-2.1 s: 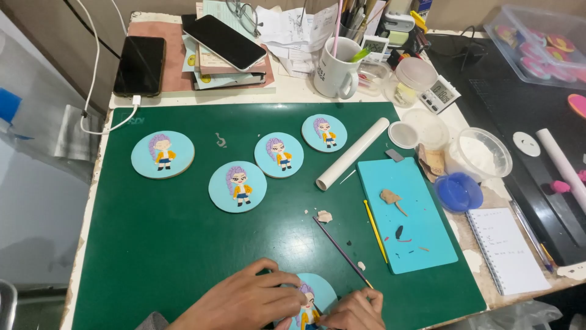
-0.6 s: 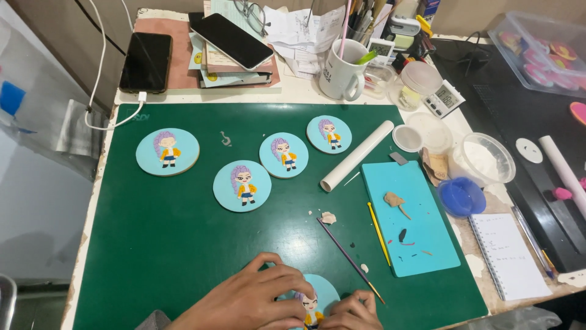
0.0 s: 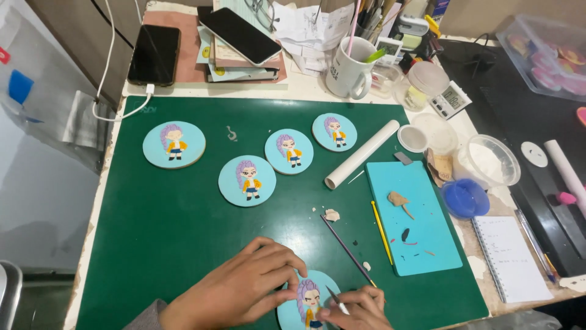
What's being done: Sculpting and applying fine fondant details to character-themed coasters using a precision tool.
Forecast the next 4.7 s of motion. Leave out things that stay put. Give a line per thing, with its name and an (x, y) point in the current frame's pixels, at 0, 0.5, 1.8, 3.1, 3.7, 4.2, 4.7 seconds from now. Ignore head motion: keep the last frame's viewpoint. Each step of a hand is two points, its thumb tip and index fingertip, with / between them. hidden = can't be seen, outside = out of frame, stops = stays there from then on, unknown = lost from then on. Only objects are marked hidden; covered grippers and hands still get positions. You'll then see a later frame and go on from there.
silver craft knife: (340, 304) (329, 296) (330, 306) (337, 306) (335, 300) (374, 291) (414, 282)
left hand: (297, 292)/(289, 291) (299, 289)/(282, 286) (300, 277)/(292, 274) (272, 250)/(287, 245) (247, 258)/(282, 254) (284, 240)/(289, 238) (367, 254)/(355, 252)
right hand: (320, 313)/(316, 309) (310, 297)/(313, 311) (328, 305)/(324, 304) (338, 312)/(344, 306) (331, 308)/(337, 290) unknown

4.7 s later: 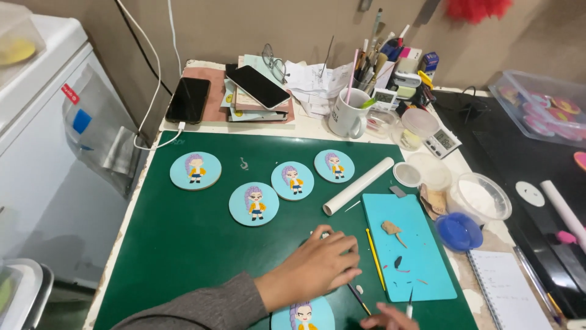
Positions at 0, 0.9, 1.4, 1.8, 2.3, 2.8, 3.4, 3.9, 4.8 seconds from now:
silver craft knife: (409, 310) (369, 297) (357, 293) (354, 294) (350, 300) (341, 301) (339, 302) (340, 300) (334, 305)
small cream fondant piece: (360, 289) (322, 276) (316, 274) (321, 270) (317, 278) (317, 278) hidden hidden (313, 274)
left hand: (358, 272)/(348, 270) (318, 276)/(324, 272) (314, 274)/(315, 274) (314, 280)/(319, 270) (317, 280)/(318, 279) (314, 275)/(316, 277) (312, 275)/(315, 280) stops
right hand: (381, 327)/(377, 303) (338, 279)/(362, 293) (319, 276)/(347, 292) (325, 272)/(345, 296) (315, 278)/(322, 281) (315, 281)/(316, 276) (316, 277)/(317, 273) stops

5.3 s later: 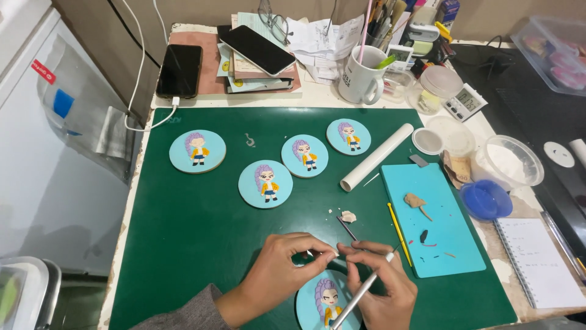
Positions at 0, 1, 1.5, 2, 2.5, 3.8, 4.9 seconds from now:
left hand: (332, 254)/(334, 257) (340, 264)/(339, 267) (332, 264)/(331, 268) (327, 268)/(327, 269) (333, 266)/(334, 267) (334, 266)/(332, 269) (329, 269)/(331, 269)
right hand: (347, 262)/(348, 258) (342, 265)/(341, 260) (341, 264)/(339, 261) (338, 266)/(336, 266) stops

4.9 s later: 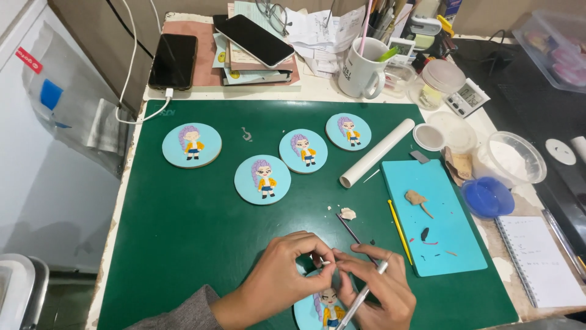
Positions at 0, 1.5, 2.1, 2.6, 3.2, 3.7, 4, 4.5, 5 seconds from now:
silver craft knife: (363, 294) (365, 299) (370, 297) (368, 297) (374, 301) (365, 313) (359, 310) (354, 309) (363, 308)
small cream fondant piece: (326, 263) (330, 261) (331, 263) (332, 264) (331, 256) (325, 246) stops
left hand: (328, 267)/(330, 268) (334, 265)/(337, 265) (337, 263)/(334, 266) (338, 265)/(336, 269) (336, 260)/(336, 261) (330, 250)/(327, 255) stops
right hand: (342, 266)/(338, 265) (340, 268)/(342, 261) (348, 268)/(344, 260) (345, 269)/(346, 266) (349, 276)/(347, 271) (334, 299)/(328, 302) (327, 298)/(322, 297) (323, 302)/(316, 295) (341, 301)/(325, 306)

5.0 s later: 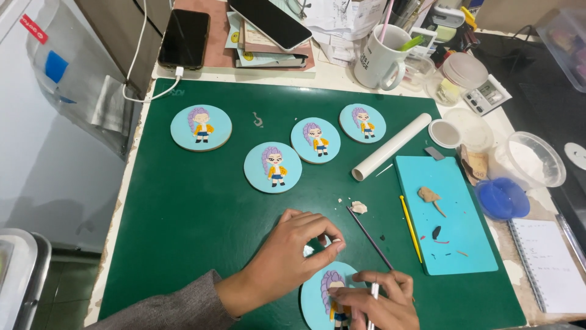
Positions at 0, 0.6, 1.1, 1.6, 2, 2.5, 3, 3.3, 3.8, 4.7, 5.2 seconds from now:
silver craft knife: (374, 304) (374, 303) (396, 307) (380, 297) (387, 298) (379, 303) stops
small cream fondant piece: (336, 240) (337, 241) (345, 249) (348, 261) (349, 263) (342, 268) (344, 267) stops
left hand: (342, 245)/(337, 249) (342, 246)/(337, 252) (346, 254)/(346, 250) (349, 267)/(349, 264) (351, 269)/(348, 266) (346, 275)/(342, 273) (349, 274)/(343, 274) stops
right hand: (352, 296)/(333, 300) (355, 289)/(333, 297) (373, 288)/(355, 287) (354, 266)/(354, 264) (365, 266)/(364, 266) (357, 273)/(350, 275) (357, 270)/(355, 272) (358, 268)/(352, 269) (358, 268)/(353, 267) (360, 268)/(359, 270) (356, 271)/(357, 271)

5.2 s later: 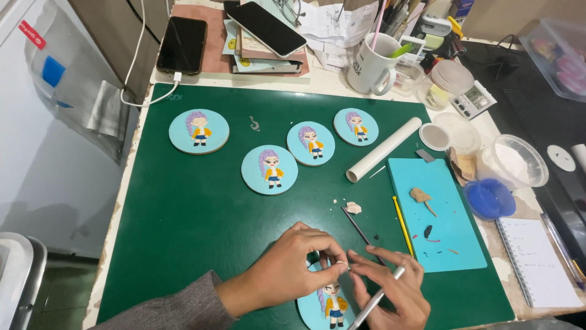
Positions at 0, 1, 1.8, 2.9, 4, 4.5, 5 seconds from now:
silver craft knife: (376, 297) (371, 299) (382, 295) (379, 296) (369, 305) (365, 306) (381, 306)
small cream fondant piece: (342, 262) (339, 266) (342, 264) (337, 259) (334, 245) (333, 242) hidden
left hand: (347, 268)/(340, 270) (341, 272)/(337, 272) (348, 270)/(341, 270) (341, 265)/(335, 266) (332, 247)/(339, 246) (329, 246)/(341, 244) (335, 256)/(339, 261)
right hand: (351, 268)/(352, 269) (350, 268)/(347, 267) (354, 270)/(357, 270) (350, 272)/(351, 272) (337, 289)/(338, 290) (337, 289)/(331, 287) (364, 295)/(346, 295)

